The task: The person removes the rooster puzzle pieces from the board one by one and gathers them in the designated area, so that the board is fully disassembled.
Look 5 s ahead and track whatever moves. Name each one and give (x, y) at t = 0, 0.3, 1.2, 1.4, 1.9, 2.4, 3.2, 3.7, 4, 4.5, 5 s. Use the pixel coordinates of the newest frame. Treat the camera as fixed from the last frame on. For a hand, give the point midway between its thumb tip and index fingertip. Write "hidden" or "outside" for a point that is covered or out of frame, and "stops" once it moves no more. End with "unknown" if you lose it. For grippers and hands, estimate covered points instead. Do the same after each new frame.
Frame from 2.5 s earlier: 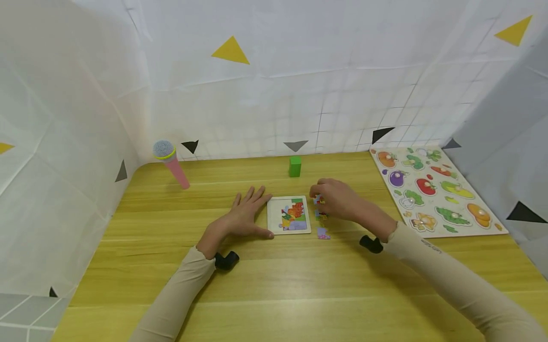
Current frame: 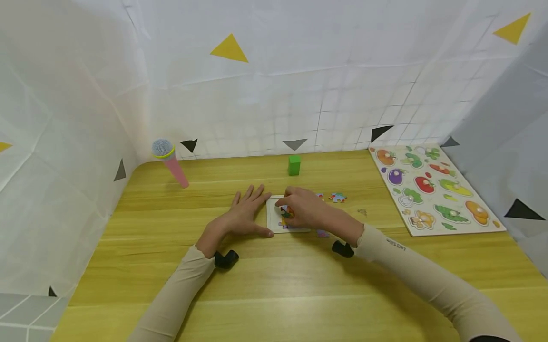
multicolored rooster body puzzle piece: (286, 213) (286, 212) (288, 210) (292, 210) (308, 210) (322, 209) (339, 209) stops
right hand: (286, 215) (287, 217) (289, 215) (294, 215) (311, 213) (324, 214) (341, 215) (344, 217) (342, 217) (337, 213) (318, 214)

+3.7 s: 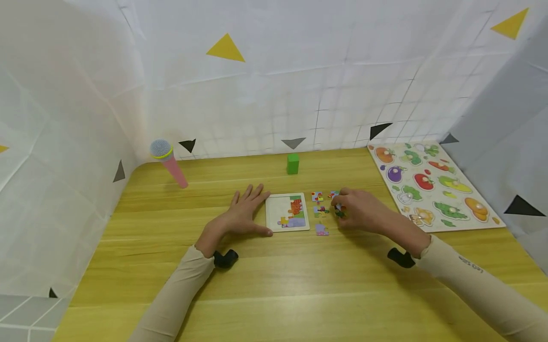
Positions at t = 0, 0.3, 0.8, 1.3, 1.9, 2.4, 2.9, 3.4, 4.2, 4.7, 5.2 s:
yellow and purple puzzle piece: (286, 221) (286, 221) (286, 221) (286, 221) (286, 221) (286, 221) (284, 222) (283, 222) (285, 221) (287, 219) (301, 218)
right hand: (343, 216) (341, 215) (336, 212) (317, 213) (299, 217) (290, 219) (286, 224) (286, 225) (286, 227) (288, 223) (302, 223)

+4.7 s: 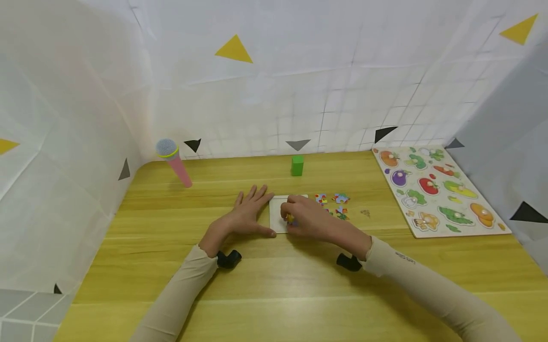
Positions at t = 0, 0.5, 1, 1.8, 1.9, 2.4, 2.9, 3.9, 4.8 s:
yellow and purple puzzle piece: (291, 220) (305, 220) (323, 219) (341, 222) (342, 224) (344, 229) stops
right hand: (292, 225) (306, 224) (323, 225) (340, 227) (340, 228) (344, 233) (343, 233) (316, 215) (302, 209)

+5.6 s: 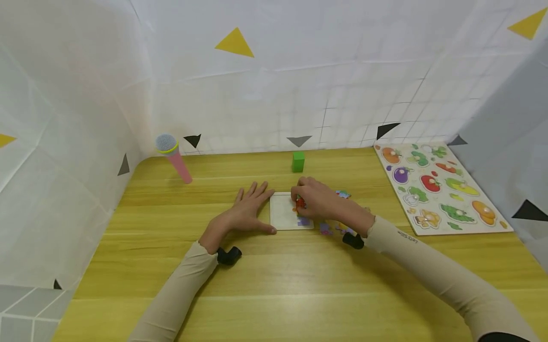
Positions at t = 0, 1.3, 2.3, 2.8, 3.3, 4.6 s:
green and red corner puzzle piece: (300, 200) (305, 198) (340, 195) (355, 194) (360, 196) hidden
right hand: (301, 207) (308, 204) (340, 201) (357, 199) (362, 200) (344, 198)

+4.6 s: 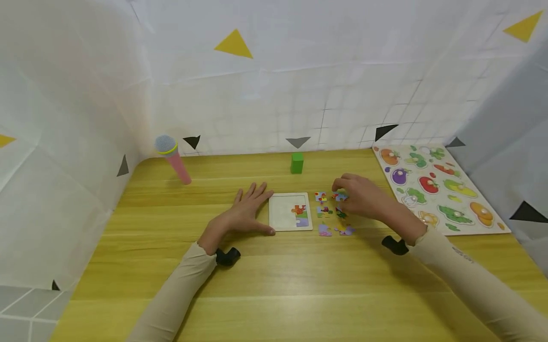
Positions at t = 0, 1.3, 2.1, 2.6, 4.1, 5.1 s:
orange-red puzzle piece: (299, 210) (298, 210) (298, 210) (300, 208) (332, 206) (359, 208)
right hand: (342, 199) (301, 212) (301, 213) (300, 214) (333, 212) (359, 212)

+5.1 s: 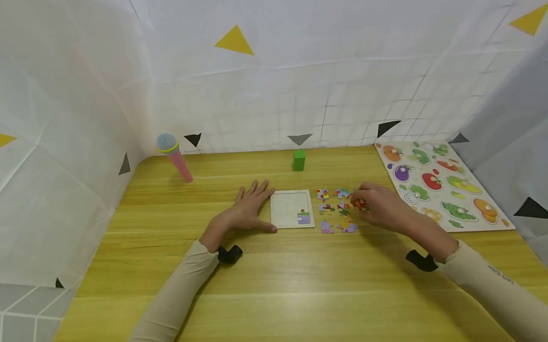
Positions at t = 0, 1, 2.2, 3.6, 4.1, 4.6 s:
right hand: (361, 210) (362, 210) (314, 213) (304, 219) stops

